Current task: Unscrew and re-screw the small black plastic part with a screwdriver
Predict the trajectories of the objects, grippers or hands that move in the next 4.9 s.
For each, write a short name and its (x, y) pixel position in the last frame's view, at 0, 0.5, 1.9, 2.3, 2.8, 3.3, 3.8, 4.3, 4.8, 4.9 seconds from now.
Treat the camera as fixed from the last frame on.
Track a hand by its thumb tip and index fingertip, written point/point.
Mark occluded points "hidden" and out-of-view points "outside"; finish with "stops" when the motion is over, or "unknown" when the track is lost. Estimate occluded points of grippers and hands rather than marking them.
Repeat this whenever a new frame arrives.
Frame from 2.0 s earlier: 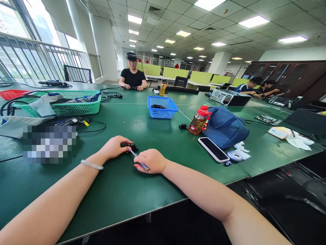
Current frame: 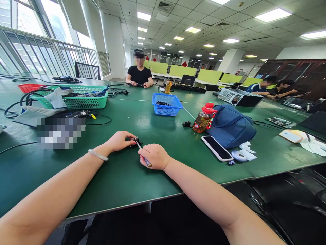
left hand: (136, 142)/(137, 139) (136, 141)/(136, 138) (137, 142)/(138, 140) (136, 142)/(137, 139) (137, 145)/(136, 140) (136, 144)/(135, 140) (135, 143)/(135, 141) (136, 145)/(138, 143) (137, 150)/(136, 145) (137, 150)/(136, 145)
right hand: (142, 156)/(142, 155) (139, 157)/(142, 156) (139, 158)/(142, 156) (136, 160)/(142, 157) (137, 159)/(143, 158) (137, 159)/(142, 157) (135, 160)/(141, 157) (136, 163)/(143, 158) (136, 163)/(145, 161) (137, 163)/(145, 161)

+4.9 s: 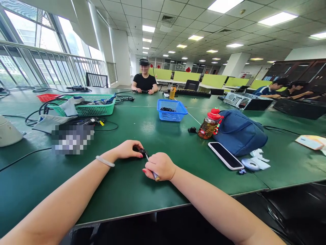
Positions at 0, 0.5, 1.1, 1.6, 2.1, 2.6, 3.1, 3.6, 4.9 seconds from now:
small silver screwdriver: (152, 167) (150, 168) (148, 170) (148, 168) (150, 171) (149, 166) (157, 155) stops
left hand: (144, 156)/(143, 151) (142, 156)/(143, 151) (142, 156)/(143, 151) (144, 158)/(144, 152) (144, 158)/(144, 152) (144, 157)/(144, 149) (144, 152)/(145, 144) (143, 153)/(141, 146) (138, 140)/(141, 136)
right hand: (144, 170)/(152, 168) (142, 171)/(150, 168) (140, 172)/(149, 169) (141, 170)/(149, 168) (142, 171)/(150, 170) (141, 168)/(149, 166) (152, 152)/(156, 156) stops

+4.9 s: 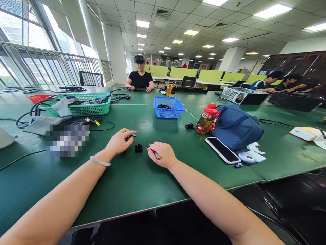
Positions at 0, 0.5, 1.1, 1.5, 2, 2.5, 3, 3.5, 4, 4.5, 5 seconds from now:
small black plastic part: (139, 148) (136, 148) (125, 139) (107, 134) (102, 135) stops
left hand: (134, 138)/(137, 134) (141, 149)/(146, 143) (131, 140)/(130, 138) (112, 132)/(111, 132) (115, 142)/(112, 131) (101, 138)/(104, 131) (98, 129)/(102, 124) (98, 127)/(100, 124) (103, 130)/(104, 127) (103, 129)/(106, 128) (104, 130)/(106, 130)
right hand: (149, 149)/(154, 153) (149, 149)/(153, 153) (148, 149)/(153, 154) (148, 149)/(152, 154) (147, 150)/(151, 153) (148, 150)/(151, 153) (148, 150)/(151, 153) (149, 153)/(150, 154) (153, 155)/(150, 155) stops

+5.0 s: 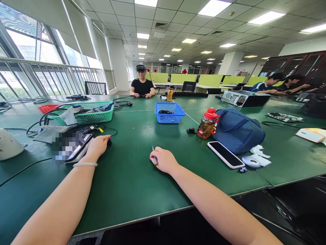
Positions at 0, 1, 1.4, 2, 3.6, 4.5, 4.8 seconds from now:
left hand: (108, 137)/(110, 137) (109, 142)/(111, 139) (105, 142)/(109, 139) (105, 141)/(108, 137) (101, 144)/(103, 135) unknown
right hand: (154, 160)/(152, 160) (153, 160)/(151, 160) (158, 157)/(152, 152) stops

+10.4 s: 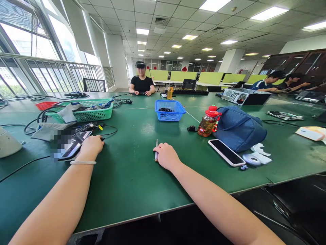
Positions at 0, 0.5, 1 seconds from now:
left hand: (104, 142)/(102, 139) (106, 142)/(102, 140) (107, 137)/(105, 131)

